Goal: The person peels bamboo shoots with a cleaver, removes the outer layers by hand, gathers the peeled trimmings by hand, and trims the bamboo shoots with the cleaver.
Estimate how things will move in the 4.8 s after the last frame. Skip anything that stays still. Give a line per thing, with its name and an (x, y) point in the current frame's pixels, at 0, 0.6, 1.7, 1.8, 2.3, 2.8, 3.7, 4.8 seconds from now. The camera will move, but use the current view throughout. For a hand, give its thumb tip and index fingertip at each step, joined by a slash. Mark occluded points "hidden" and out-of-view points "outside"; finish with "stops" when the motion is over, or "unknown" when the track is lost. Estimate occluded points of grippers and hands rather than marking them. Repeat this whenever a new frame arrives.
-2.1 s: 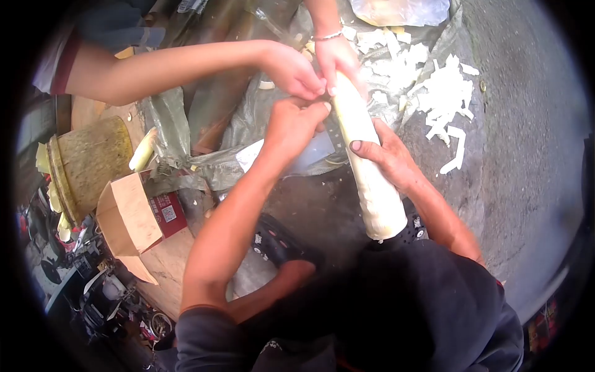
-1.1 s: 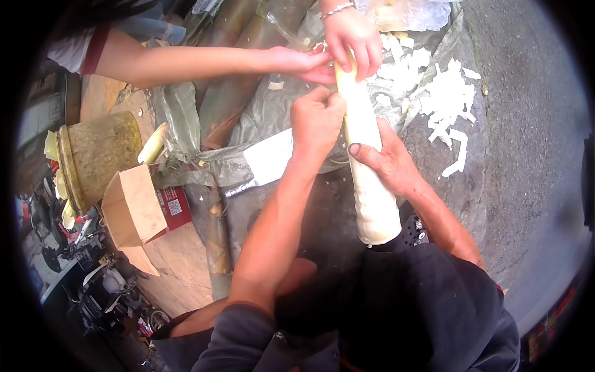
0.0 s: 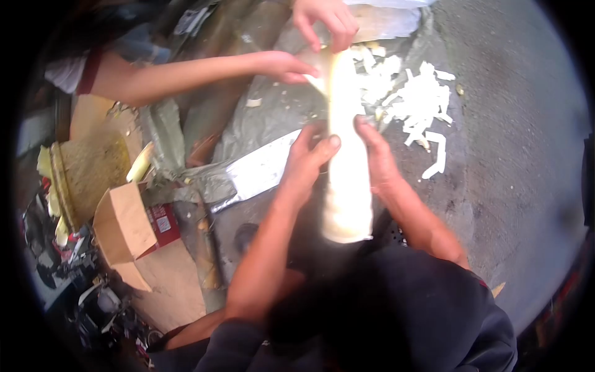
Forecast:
large peeled bamboo shoot: (347, 149) (326, 118) (228, 18) stops
large bunch of bamboo trimmings: (421, 99) (419, 101) (410, 131) (386, 132) (72, 258) hidden hidden hidden
handful of white bamboo trimmings: (377, 74) (377, 74) (377, 74) (377, 74) (377, 74) (377, 74) (377, 74) (332, 93)
left hand: (338, 137)/(331, 125) (327, 146)/(297, 126) (404, 145)/(396, 119) (373, 150)/(366, 122) (77, 273)/(63, 244) unknown
right hand: (357, 117)/(335, 119) (410, 80)/(427, 61) (399, 146)/(399, 125) (372, 153)/(368, 127) (70, 274)/(68, 247) unknown

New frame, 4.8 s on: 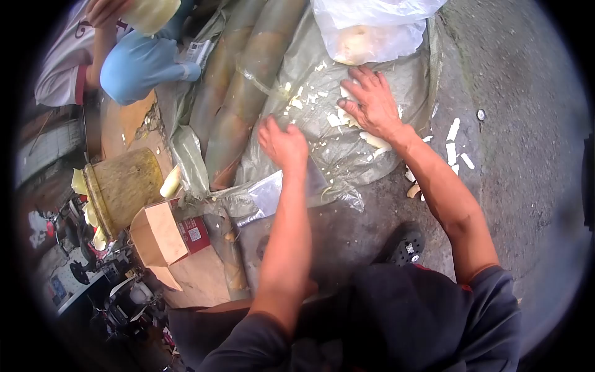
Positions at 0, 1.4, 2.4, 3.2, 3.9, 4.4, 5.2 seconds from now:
handful of white bamboo trimmings: (346, 112) (365, 158) (332, 148) (323, 154) (331, 167) (319, 173) (140, 248)
left hand: (287, 126)/(269, 116) (360, 152)/(377, 146) (298, 148)/(314, 138) (293, 151)/(312, 141) (315, 161)/(335, 151) (268, 176)/(284, 166) (120, 259)/(112, 248)
right hand: (344, 105)/(348, 81) (367, 163)/(368, 150) (390, 139)/(394, 126) (368, 158)/(365, 140) (332, 199)/(322, 184) (366, 129)/(363, 104) (316, 89)/(337, 64)

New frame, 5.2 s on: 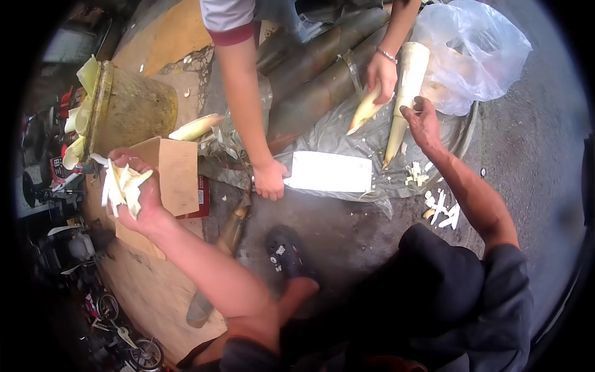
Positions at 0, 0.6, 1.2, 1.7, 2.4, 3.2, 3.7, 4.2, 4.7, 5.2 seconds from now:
handful of white bamboo trimmings: (124, 186) (82, 174) (65, 129) hidden hidden hidden hidden hidden hidden hidden
left hand: (107, 180)/(106, 158) (65, 185)/(61, 165) (69, 118)/(60, 117) (306, 148)/(320, 135) (331, 145)/(345, 132) (324, 178)/(341, 164) (323, 173)/(341, 159) (324, 176)/(342, 161) (324, 176)/(339, 164) (329, 176)/(335, 169)
right hand: (403, 109)/(418, 99) (394, 117)/(396, 118) (416, 123)/(422, 106) (415, 105)/(422, 90) (407, 103)/(411, 99) (429, 105)/(432, 105) (433, 109)/(437, 108) (428, 113)/(433, 110) (424, 121)/(428, 116) (409, 131)/(401, 125)

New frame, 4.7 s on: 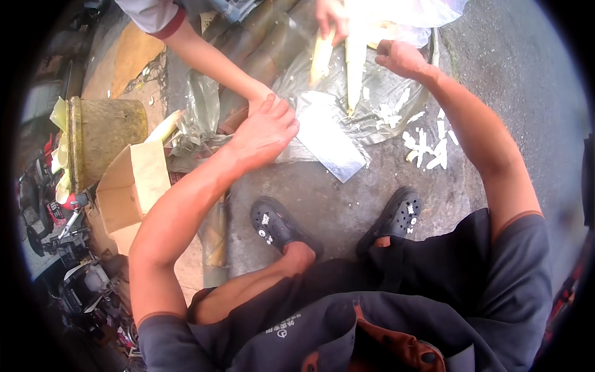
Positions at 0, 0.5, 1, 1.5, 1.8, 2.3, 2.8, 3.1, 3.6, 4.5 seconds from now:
large peeled bamboo shoot: (356, 45) (355, 52) (347, 47) (382, 110) (384, 119) (384, 120) (382, 120) (381, 119) (385, 125) (385, 123)
steel cleaver: (328, 145) (328, 145) (315, 144) (287, 123) (321, 100) (327, 105) (322, 97) (323, 92) (330, 108) (332, 97)
left hand: (279, 136)/(292, 121) (290, 137)/(296, 129) (285, 136)/(298, 122) (266, 176)/(266, 161) (301, 154)/(295, 148) (316, 153)/(307, 146) (311, 142)/(302, 135) (319, 131)/(314, 130) (319, 151)/(309, 141) (322, 137)/(317, 134)
right hand: (377, 59)/(382, 55) (362, 73)/(353, 69) (335, 70)/(330, 65) (360, 113)/(365, 105) (357, 120)/(364, 112) (358, 115)/(366, 109) (357, 118)/(364, 110) (359, 117)/(364, 108) (356, 113)/(365, 108) (359, 120)/(365, 110)

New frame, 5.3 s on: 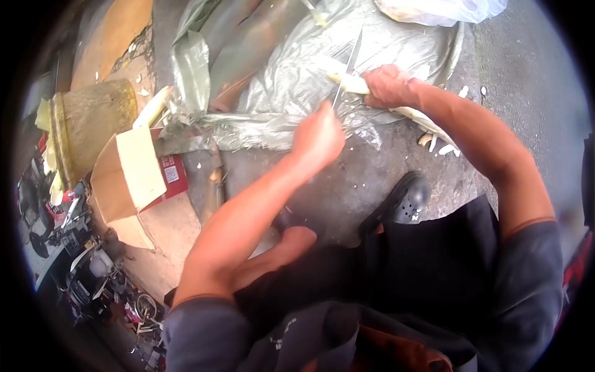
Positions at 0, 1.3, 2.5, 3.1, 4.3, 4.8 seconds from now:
large peeled bamboo shoot: (400, 104) (415, 62) (417, 87) (425, 84) (452, 130) (487, 133)
steel cleaver: (349, 67) (278, 83) (278, 83) (294, 69) (263, 64) (280, 89)
bamboo shoot tip piece: hidden (155, 78) hidden hidden hidden (171, 53)
left hand: (335, 121)/(327, 113) (328, 88)/(332, 70) (48, 224)/(39, 220) (272, 111)/(276, 95) (225, 148)/(223, 127) (277, 144)/(269, 126)
right hand: (369, 95)/(378, 87) (370, 34)/(381, 23) (411, 85)/(405, 89) (438, 75)/(424, 70) (427, 100)/(420, 108) (483, 99)/(472, 112)

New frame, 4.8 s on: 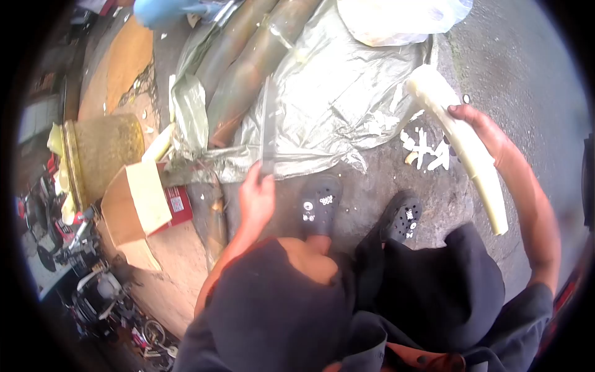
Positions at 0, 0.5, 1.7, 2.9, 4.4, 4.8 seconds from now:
large peeled bamboo shoot: (462, 141) (474, 136) (492, 150) (356, 166) stops
steel cleaver: (269, 126) (379, 186) (328, 77) (360, 123) (364, 86) (353, 109)
left hand: (268, 176)/(261, 159) (327, 194)/(337, 176) (302, 129)/(308, 107) (296, 151)/(309, 127) (315, 113)/(324, 98) (296, 141)/(308, 121)
right hand: (452, 109)/(446, 124) (468, 96)/(460, 120) (496, 115)/(483, 124) (378, 124)/(347, 131) stops

